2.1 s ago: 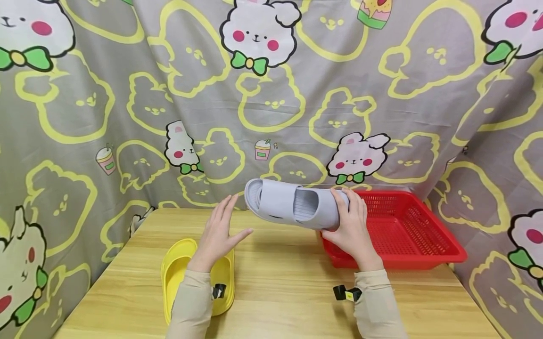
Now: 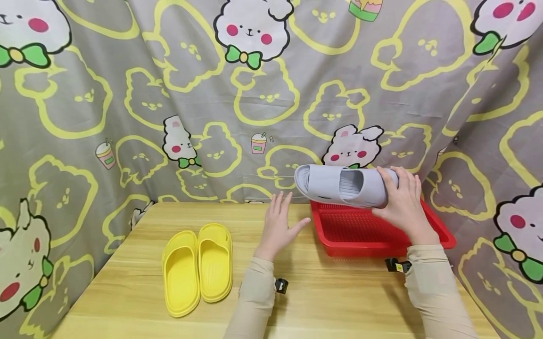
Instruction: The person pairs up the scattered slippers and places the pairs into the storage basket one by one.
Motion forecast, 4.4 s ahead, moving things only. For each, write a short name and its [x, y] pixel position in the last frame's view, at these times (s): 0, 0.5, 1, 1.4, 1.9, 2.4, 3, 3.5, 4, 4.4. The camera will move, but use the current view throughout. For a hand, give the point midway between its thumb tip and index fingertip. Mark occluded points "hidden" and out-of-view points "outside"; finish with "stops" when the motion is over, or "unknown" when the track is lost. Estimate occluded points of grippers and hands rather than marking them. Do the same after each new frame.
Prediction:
nested pair of gray slippers: [344, 186] [353, 184] [358, 183] [362, 184] [363, 187] [362, 191] [359, 194] stops
right hand: [379, 190] [387, 186] [392, 185] [396, 184] [394, 184] [390, 187] [386, 189] stops

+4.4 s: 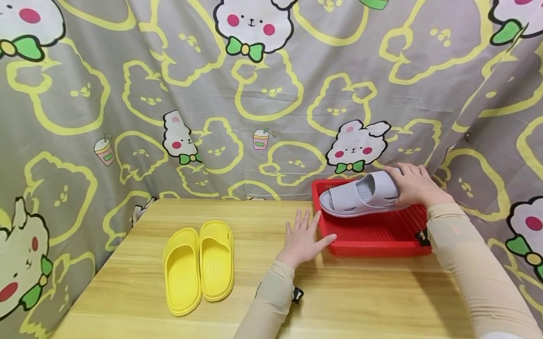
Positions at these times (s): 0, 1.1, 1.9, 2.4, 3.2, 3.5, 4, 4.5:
nested pair of gray slippers: [363, 194] [364, 197] [363, 200] [363, 200] [363, 202] stops
right hand: [392, 187] [393, 190] [392, 193] [392, 195] [392, 197] stops

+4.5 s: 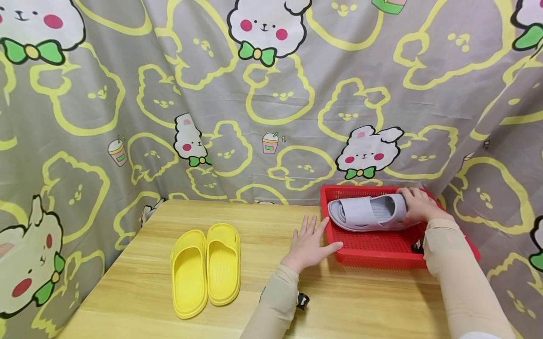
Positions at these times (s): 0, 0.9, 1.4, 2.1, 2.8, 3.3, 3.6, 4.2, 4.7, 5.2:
right hand: [404, 209] [400, 206] [403, 201] [405, 195] [406, 198] [400, 204] [394, 208] [389, 210] [384, 214] [379, 214]

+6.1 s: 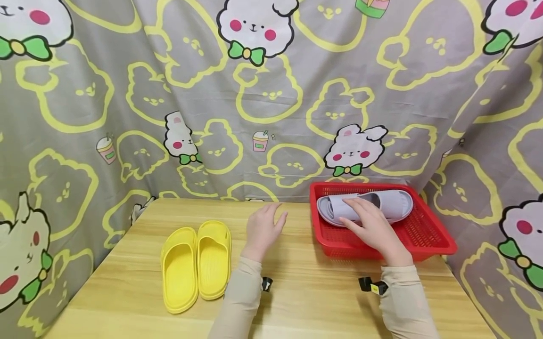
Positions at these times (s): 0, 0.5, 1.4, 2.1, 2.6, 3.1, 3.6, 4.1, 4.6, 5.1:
left hand: [285, 209] [273, 211] [240, 222] [214, 222] [200, 221] [191, 223] [186, 227] [181, 234] [178, 238] [178, 241]
right hand: [344, 212] [337, 214] [317, 223] [298, 232] [288, 239] [275, 248] [262, 248] [246, 245] [232, 245] [223, 243]

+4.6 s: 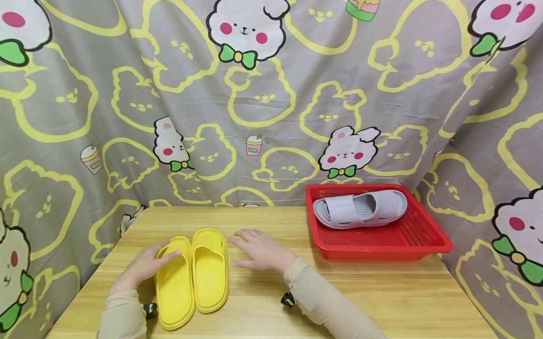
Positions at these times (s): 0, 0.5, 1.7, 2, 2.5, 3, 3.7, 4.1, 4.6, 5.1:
yellow slipper: [175, 282] [175, 282] [173, 278] [172, 276] [171, 266] [171, 263] [170, 264] [170, 264] [172, 262] [174, 257]
yellow slipper: [210, 269] [210, 269] [209, 269] [209, 269] [208, 268] [209, 268] [210, 264] [211, 261] [215, 259] [221, 256]
left hand: [171, 248] [171, 252] [170, 253] [170, 250] [169, 241] [168, 240] [167, 239] [167, 239] [167, 237] [165, 234]
right hand: [229, 253] [219, 251] [206, 244] [206, 244] [207, 243] [207, 243] [210, 240] [213, 237] [220, 236] [227, 235]

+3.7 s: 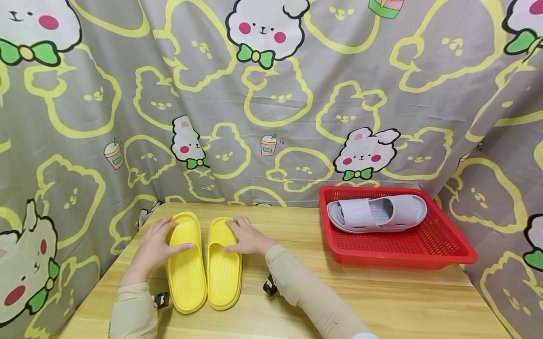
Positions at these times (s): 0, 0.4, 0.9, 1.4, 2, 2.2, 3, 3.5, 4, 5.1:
yellow slipper: [187, 261] [187, 261] [188, 259] [188, 255] [187, 251] [187, 250] [185, 244] [187, 240] [187, 238] [201, 231]
yellow slipper: [224, 263] [226, 260] [229, 258] [234, 255] [239, 251] [241, 250] [246, 243] [249, 236] [251, 231] [261, 220]
left hand: [182, 235] [182, 235] [183, 233] [180, 230] [177, 227] [176, 227] [172, 224] [173, 221] [174, 223] [183, 223]
right hand: [223, 237] [226, 235] [233, 234] [240, 233] [249, 230] [252, 229] [260, 228] [264, 223] [267, 220] [276, 216]

